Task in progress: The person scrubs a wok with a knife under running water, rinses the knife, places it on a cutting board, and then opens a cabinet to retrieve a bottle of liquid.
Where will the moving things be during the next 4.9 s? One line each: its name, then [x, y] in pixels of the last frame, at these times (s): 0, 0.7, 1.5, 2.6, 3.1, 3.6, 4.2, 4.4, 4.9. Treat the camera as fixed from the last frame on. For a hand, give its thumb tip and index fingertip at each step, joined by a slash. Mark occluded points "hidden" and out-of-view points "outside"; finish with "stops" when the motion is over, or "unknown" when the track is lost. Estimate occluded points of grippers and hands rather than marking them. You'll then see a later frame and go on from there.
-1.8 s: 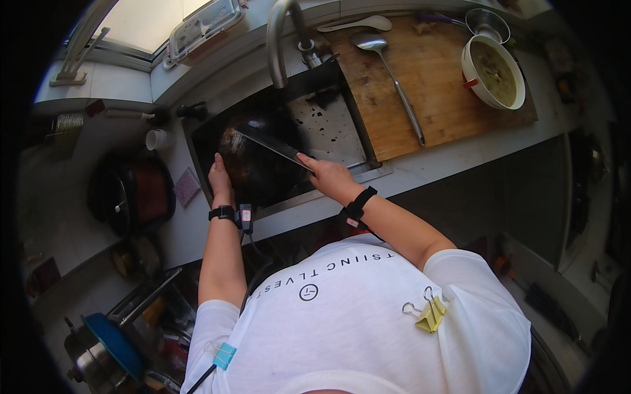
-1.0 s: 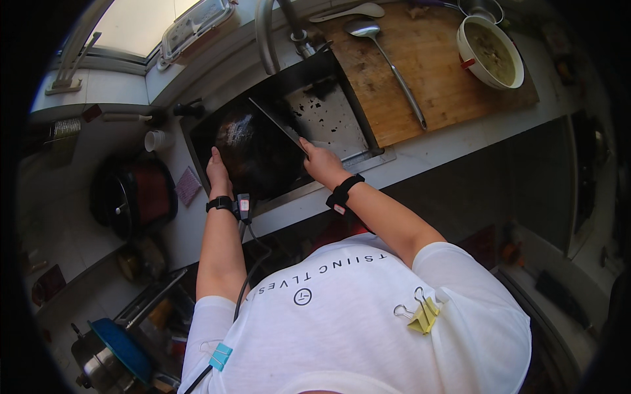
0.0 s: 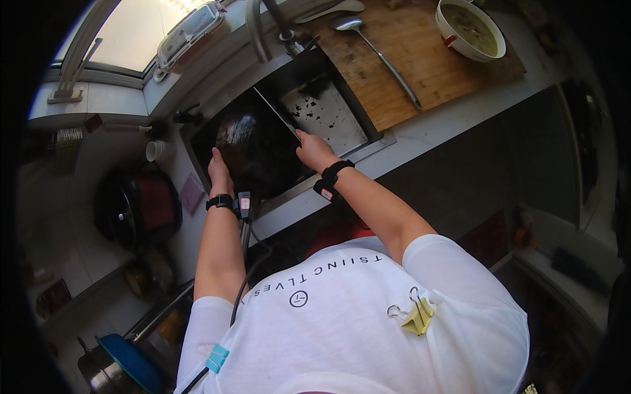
broad-bladed kitchen knife: [279, 113] [268, 118] [277, 116] [256, 133] [257, 138] [253, 143] [254, 138] [269, 122] [257, 136]
left hand: [213, 147]/[223, 148] [212, 149]/[224, 150] [213, 150]/[223, 152] [215, 146]/[226, 147] [220, 135]/[234, 134] [227, 125]/[242, 124] stops
right hand: [301, 148]/[298, 131] [302, 148]/[296, 134] [308, 146]/[303, 135] [295, 159]/[285, 143] [300, 165]/[287, 148] [301, 160]/[288, 141] [302, 162]/[289, 144] [302, 159]/[291, 138] [304, 156]/[292, 140]

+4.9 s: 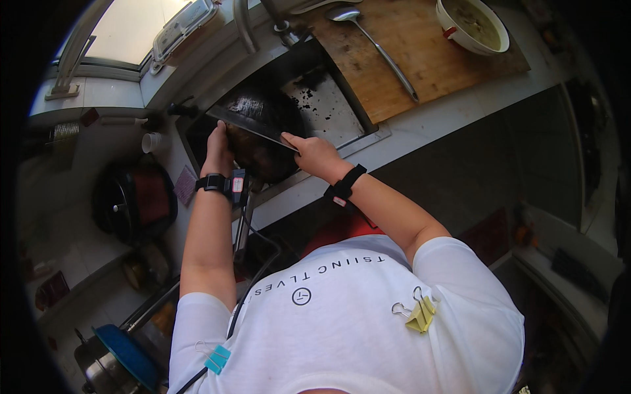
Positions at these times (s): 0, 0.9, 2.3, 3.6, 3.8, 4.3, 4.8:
blackened wok with steel handle: [263, 136] [263, 134] [264, 115] [246, 142] [248, 139] [251, 138] [258, 130]
broad-bladed kitchen knife: [252, 126] [277, 101] [248, 105] [224, 133] [237, 103] [239, 130] [262, 86]
left hand: [221, 118]/[235, 119] [251, 167]/[257, 169] [233, 133]/[232, 125] [212, 168]/[219, 164] [214, 167]/[221, 164] [216, 159]/[222, 156] [222, 153]/[227, 150]
right hand: [299, 146]/[287, 130] [308, 135]/[300, 118] [301, 134]/[283, 112] [282, 127]/[265, 122] [282, 114]/[266, 104] [300, 118]/[279, 109] [325, 96]/[304, 88]

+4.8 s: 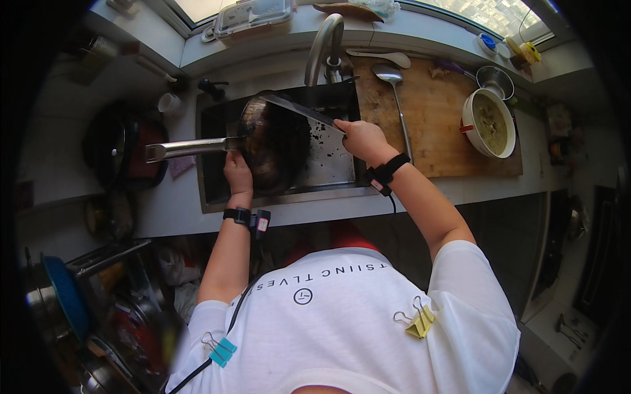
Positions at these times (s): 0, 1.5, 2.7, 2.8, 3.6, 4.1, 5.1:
broad-bladed kitchen knife: [300, 109] [305, 108] [290, 130] [286, 135] [284, 131] [301, 118] [281, 141]
left hand: [236, 149]/[239, 147] [238, 155]/[240, 155] [236, 151]/[239, 152] [238, 148]/[241, 151] [245, 139]/[250, 142] [246, 140]/[251, 143] [226, 139]/[232, 142]
right hand: [346, 142]/[332, 127] [357, 128]/[340, 112] [340, 155]/[326, 138] [340, 158]/[325, 141] [343, 151]/[331, 136] [342, 154]/[333, 136] [322, 168]/[313, 152]

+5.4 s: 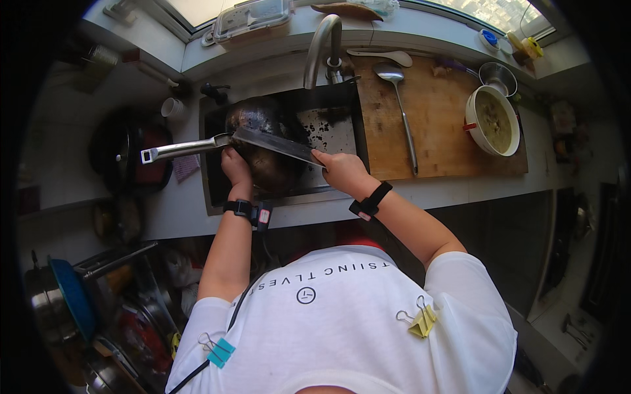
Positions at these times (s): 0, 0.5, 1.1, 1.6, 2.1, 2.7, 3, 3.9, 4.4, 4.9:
blackened wok with steel handle: [267, 146] [267, 145] [268, 145] [270, 145] [268, 144] [267, 145] [264, 149] [265, 164] [271, 175] [269, 177]
broad-bladed kitchen knife: [278, 145] [284, 135] [283, 139] [288, 142] [284, 137] [295, 121] [293, 131] [278, 157] [282, 173] [294, 157]
left hand: [227, 143]/[234, 146] [227, 142]/[233, 146] [229, 141]/[236, 143] [231, 141]/[237, 144] [228, 140]/[234, 142] [225, 146]/[232, 148] [219, 153]/[224, 152] [217, 176]/[231, 172] [237, 193]/[245, 189] [236, 194]/[243, 192]
right hand: [328, 164]/[317, 149] [333, 156]/[322, 142] [341, 147]/[327, 134] [342, 155]/[328, 139] [336, 154]/[322, 141] [325, 156]/[317, 142] [323, 162]/[315, 148] [324, 182]/[314, 167] [331, 187]/[319, 175] [330, 184]/[318, 173]

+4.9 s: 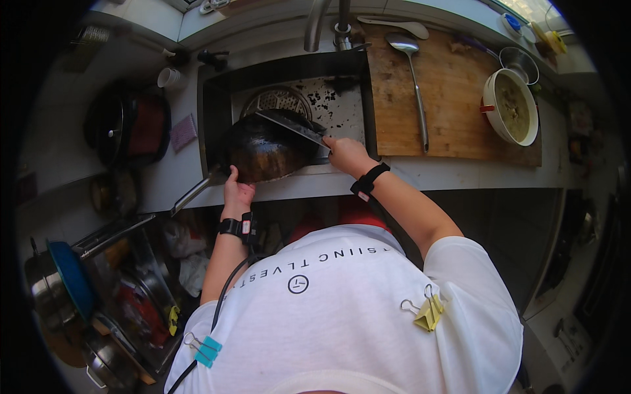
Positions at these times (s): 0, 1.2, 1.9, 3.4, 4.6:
broad-bladed kitchen knife: [293, 127] [291, 141] [289, 120] [285, 111] [275, 126]
left hand: [233, 165]/[240, 162] [230, 170]/[238, 168] [229, 169]/[236, 168] [227, 175]/[235, 173] [226, 176]/[235, 173]
right hand: [331, 158]/[319, 145] [338, 157]/[327, 148] [331, 139]/[319, 132] [318, 120]/[309, 118] [320, 131]/[309, 127]

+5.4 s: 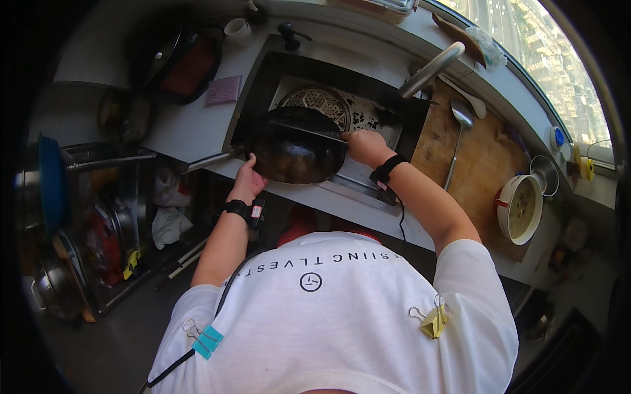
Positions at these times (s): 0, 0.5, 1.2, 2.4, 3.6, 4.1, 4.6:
broad-bladed kitchen knife: [308, 131] [287, 141] [317, 124] [303, 138] [319, 131] [280, 160] [297, 141]
left hand: [253, 152]/[262, 152] [258, 155]/[269, 155] [256, 155]/[268, 157] [256, 156]/[273, 160] stops
right hand: [351, 147]/[344, 143] [343, 143]/[333, 138] [351, 146]/[348, 143] [335, 176]/[332, 156] [343, 171]/[340, 164] [328, 182]/[319, 167] [339, 168]/[333, 153]

